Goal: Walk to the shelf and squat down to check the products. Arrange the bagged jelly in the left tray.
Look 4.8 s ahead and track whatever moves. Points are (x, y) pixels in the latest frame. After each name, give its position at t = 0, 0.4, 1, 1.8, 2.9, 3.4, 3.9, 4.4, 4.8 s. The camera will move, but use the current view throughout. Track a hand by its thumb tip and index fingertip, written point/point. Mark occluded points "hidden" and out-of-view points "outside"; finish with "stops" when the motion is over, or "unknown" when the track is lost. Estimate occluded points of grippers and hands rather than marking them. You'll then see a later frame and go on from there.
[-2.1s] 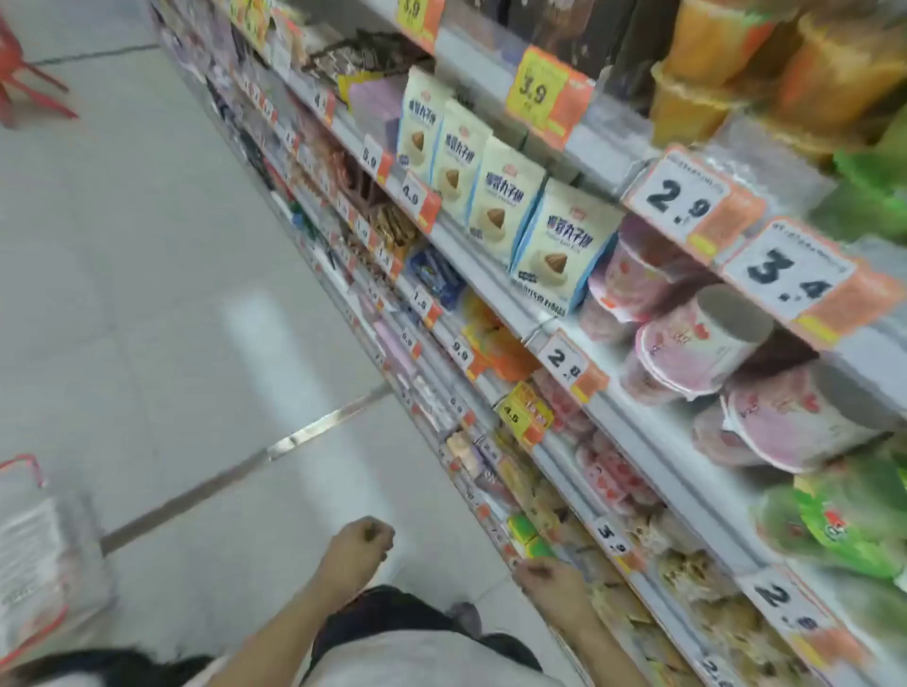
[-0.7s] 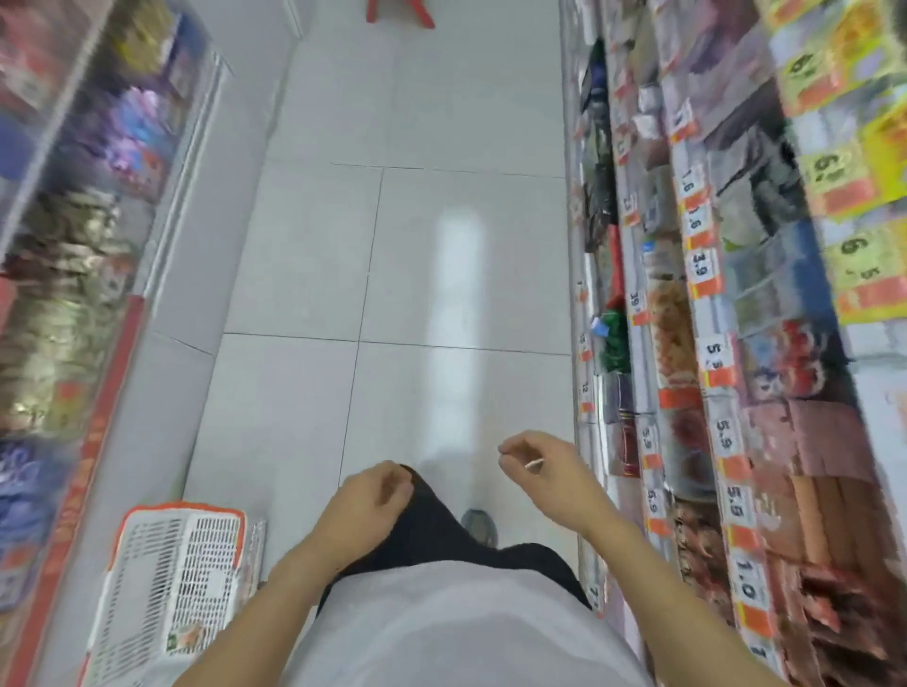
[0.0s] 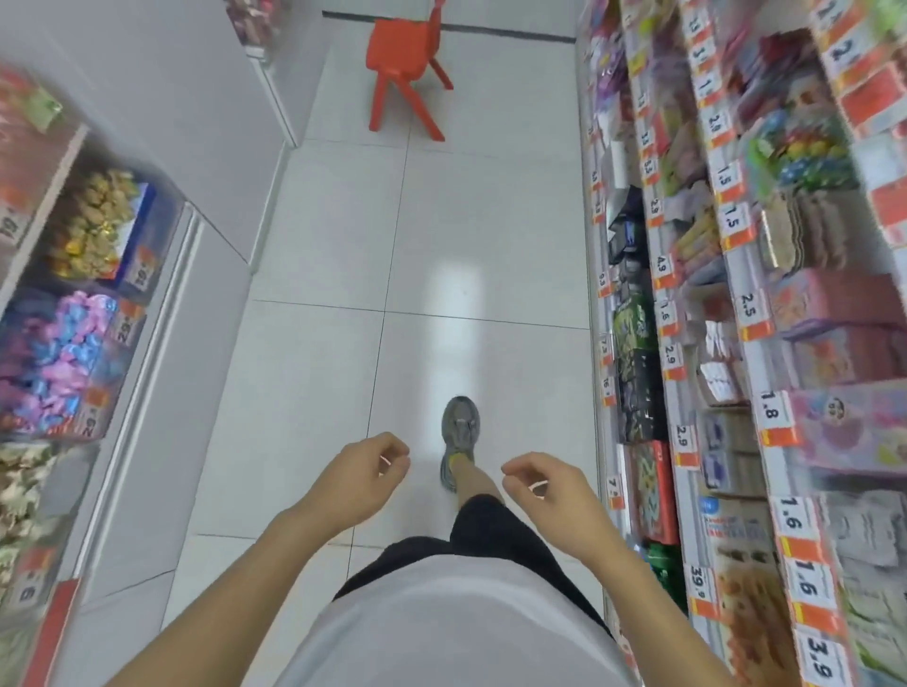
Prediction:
left hand: (406, 457)/(409, 458) (383, 209)/(387, 216) outside outside outside outside outside outside outside
right hand: (506, 480)/(501, 476) (463, 182)/(459, 185) outside outside outside outside outside outside outside

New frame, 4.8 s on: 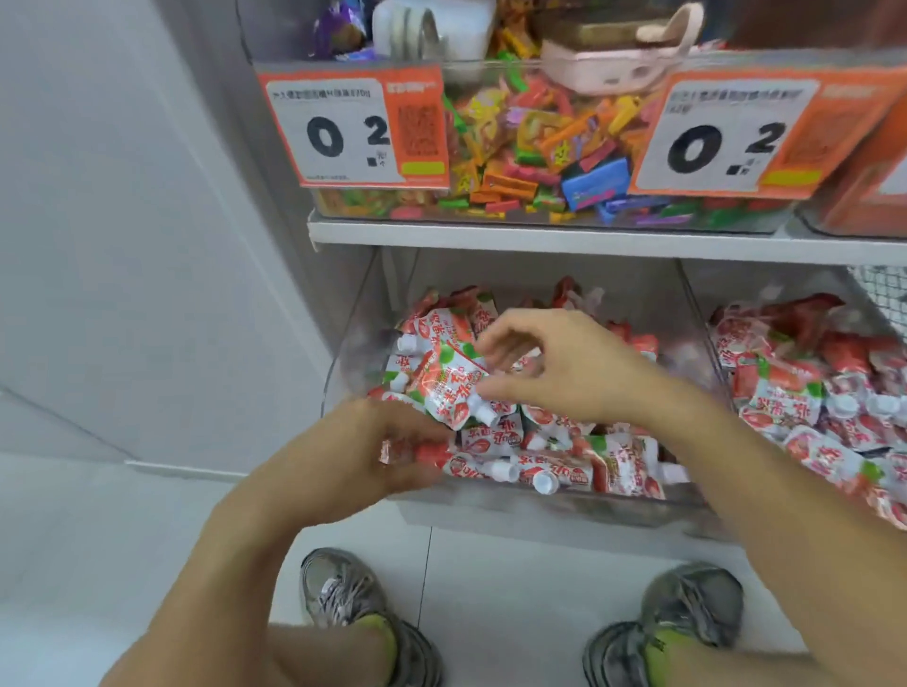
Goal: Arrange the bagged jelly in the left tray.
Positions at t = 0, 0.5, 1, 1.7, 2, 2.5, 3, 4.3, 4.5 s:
red and white jelly pouch: hidden (396, 429) (384, 427) (365, 369) (324, 351) (339, 346) (396, 374) (257, 366) (261, 356)
red and white jelly pouch: hidden hidden hidden hidden (374, 417) (388, 414) (427, 399) (295, 397) (294, 389)
red and white jelly pouch: (451, 385) (488, 365) (498, 346) stops
left hand: (450, 477)/(454, 442) (332, 408)/(339, 356) (327, 406)/(339, 360) (387, 394)/(367, 343) (339, 368)/(311, 328) (365, 356)/(332, 325) (410, 403)/(418, 353) (315, 409)/(291, 341) (320, 401)/(292, 334)
right hand: (476, 396)/(476, 356) (483, 403)/(456, 347) (374, 455)/(364, 406) (443, 367)/(430, 355) (387, 442)/(373, 398) (392, 429)/(394, 394) (419, 427)/(449, 359) (382, 426)/(406, 395) (376, 449)/(393, 426)

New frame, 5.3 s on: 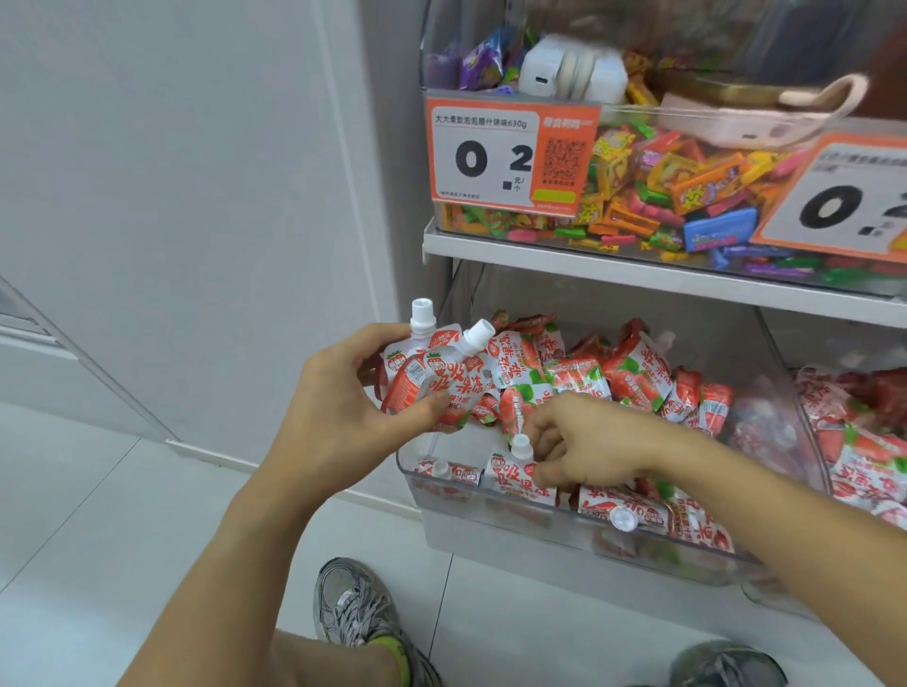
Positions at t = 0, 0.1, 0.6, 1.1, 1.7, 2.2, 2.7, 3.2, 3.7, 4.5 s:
red and white jelly pouch: (418, 351) (414, 347) (414, 341) (476, 366) (457, 395) (463, 397) stops
red and white jelly pouch: (439, 385) (436, 382) (434, 378) (476, 397) (456, 423) (460, 435) stops
red and white jelly pouch: (519, 477) (530, 464) (456, 455) stops
red and white jelly pouch: (513, 358) (513, 358) (513, 358) hidden hidden hidden (486, 351) (562, 351) (534, 395) (534, 395)
red and white jelly pouch: hidden hidden hidden hidden hidden hidden hidden (482, 334) (493, 352) (499, 335)
left hand: (447, 402)/(429, 335) (446, 400)/(428, 333) (448, 392)/(429, 326) (457, 423)/(409, 322) (435, 411)/(425, 366) (426, 413)/(426, 366) (437, 403)/(426, 365) (440, 385)/(422, 365) (442, 379)/(422, 369) (445, 379)/(423, 375)
right hand: (531, 481)/(521, 460) (537, 457)/(534, 447) (481, 449)/(451, 416) (468, 415)/(477, 353) (445, 439)/(463, 379) (461, 412)/(471, 388) (473, 350)/(467, 333) (544, 367)/(551, 351) (495, 374)/(468, 351) (502, 351)/(541, 359)

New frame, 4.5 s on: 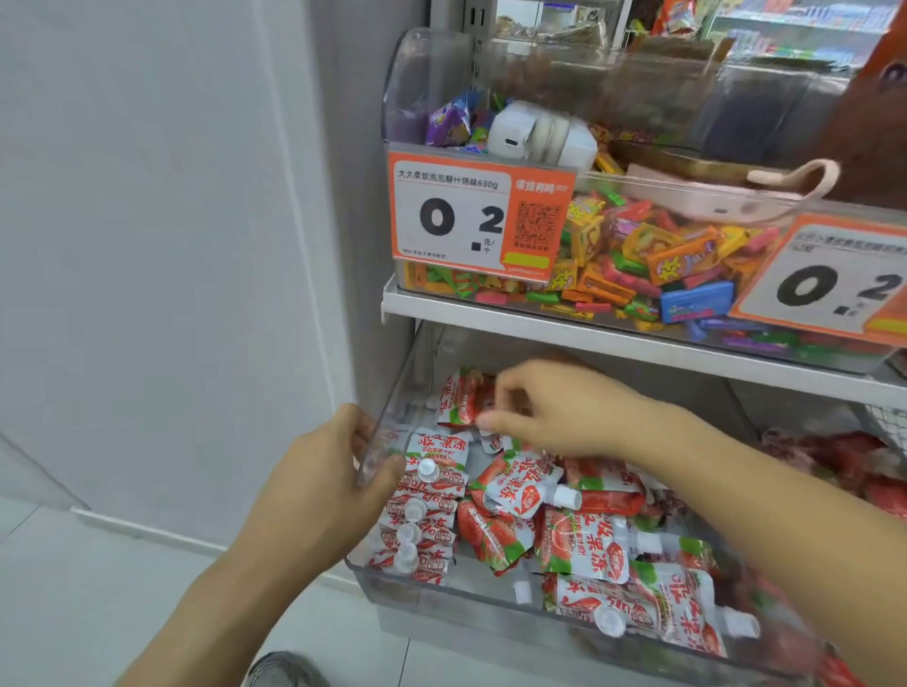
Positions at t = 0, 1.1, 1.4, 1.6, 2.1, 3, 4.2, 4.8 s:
red and white jelly pouch: (465, 399) (462, 417) (461, 426) (458, 423) (449, 431) (446, 400) (440, 436) (439, 433)
left hand: (405, 451)/(379, 447) (393, 458)/(383, 444) (398, 457)/(384, 443) (399, 458)/(382, 451) (405, 458)/(381, 447) (402, 458)/(381, 444) (390, 452)/(382, 447) (397, 430)/(379, 396)
right hand: (469, 419)/(510, 425) (470, 467)/(445, 437) (466, 460)/(436, 420) (459, 448)/(439, 403) (422, 420)/(429, 416) (462, 412)/(439, 365) (467, 468)/(423, 421) (485, 434)/(477, 392)

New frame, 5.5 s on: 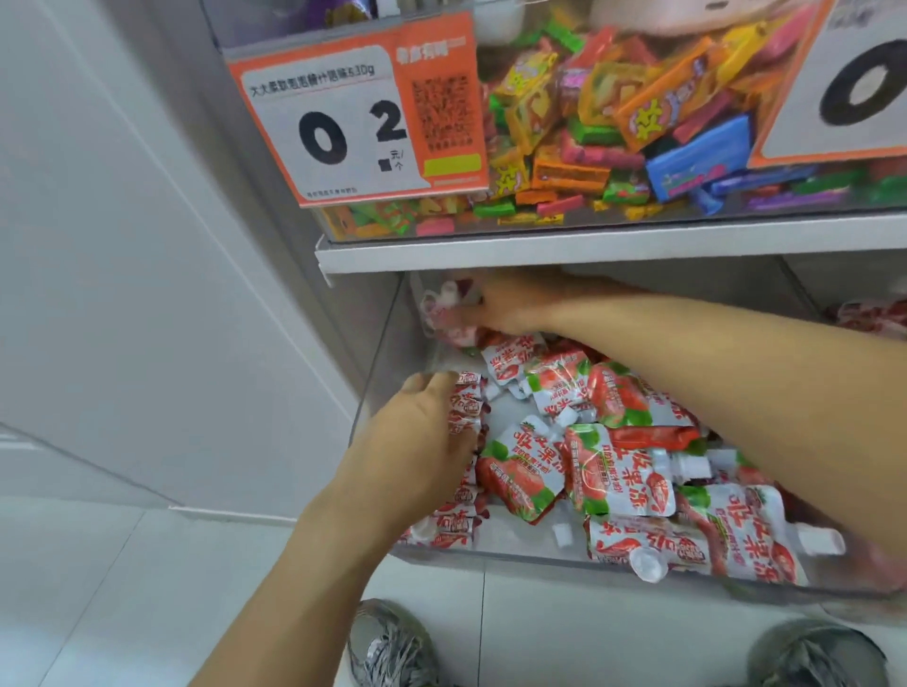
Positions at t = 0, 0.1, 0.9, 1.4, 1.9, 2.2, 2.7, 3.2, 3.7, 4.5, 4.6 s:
red and white jelly pouch: (451, 312) (453, 351) (448, 362) stops
red and white jelly pouch: hidden hidden (502, 347) (489, 296) (454, 330) (454, 330) (454, 330) (473, 328) (469, 342) (443, 344) (443, 344)
red and white jelly pouch: hidden hidden hidden (488, 373) (488, 373) (502, 369) (480, 303) (536, 313) (495, 307) (454, 325) (453, 328)
left hand: (479, 414)/(465, 364) (484, 411)/(469, 353) (497, 462)/(464, 379) (497, 468)/(450, 369) (500, 464)/(449, 361) (507, 465)/(452, 360) (497, 443)/(463, 387) (474, 336)/(481, 275) (450, 337)/(463, 330) (363, 460)/(383, 426) (365, 458)/(387, 423)
right hand: (438, 323)/(458, 326) (439, 353)/(453, 347) (507, 363)/(513, 322) (477, 323)/(503, 288) (505, 345)/(488, 314) (529, 344)/(513, 335) (482, 314)/(512, 294) (538, 314)/(540, 273) (482, 316)/(492, 286) (467, 318)/(463, 314) (466, 329)/(470, 333)

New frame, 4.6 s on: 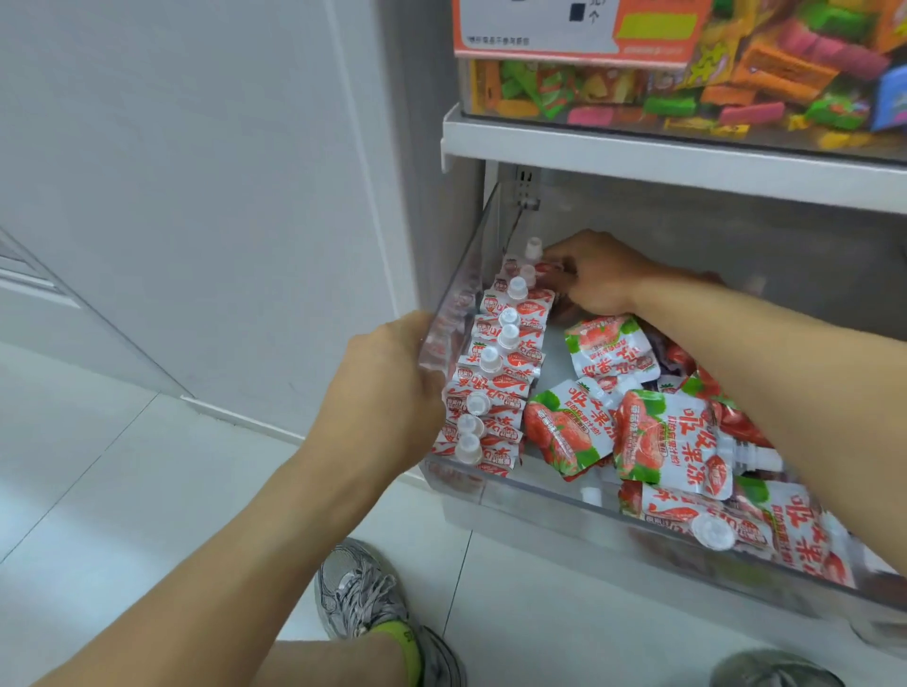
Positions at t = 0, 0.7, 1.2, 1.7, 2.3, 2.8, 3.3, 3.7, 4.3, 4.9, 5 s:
red and white jelly pouch: (570, 425) (570, 425) (556, 443) (592, 427) (828, 449) outside stops
red and white jelly pouch: (673, 443) (673, 443) hidden hidden (764, 377) (773, 429) (741, 401) (792, 390) (721, 413) (773, 412) (774, 407)
red and white jelly pouch: (701, 517) (701, 517) (701, 517) (701, 517) (731, 509) (669, 426) (660, 367) (695, 360) (726, 398) (776, 387) (777, 380)
red and white jelly pouch: hidden hidden hidden hidden hidden hidden (639, 442) (639, 442) (639, 442) (581, 441) (579, 449)
left hand: (422, 370)/(450, 341) (423, 358)/(436, 325) (426, 353)/(437, 338) (571, 344)/(589, 321) (756, 502)/(714, 444) (708, 350)/(629, 432) (664, 334)/(614, 374) (690, 321)/(655, 353) (705, 375)/(722, 369) (593, 475)/(596, 393) (603, 488)/(594, 406)
right hand: (534, 278)/(535, 284) (518, 274)/(532, 251) (490, 412)/(539, 400) (609, 437)/(625, 404) (856, 423)/(887, 414) outside (769, 447)/(761, 400) (839, 427)/(852, 356) (743, 447)/(734, 358) (801, 426)/(798, 365) (806, 420)/(803, 355)

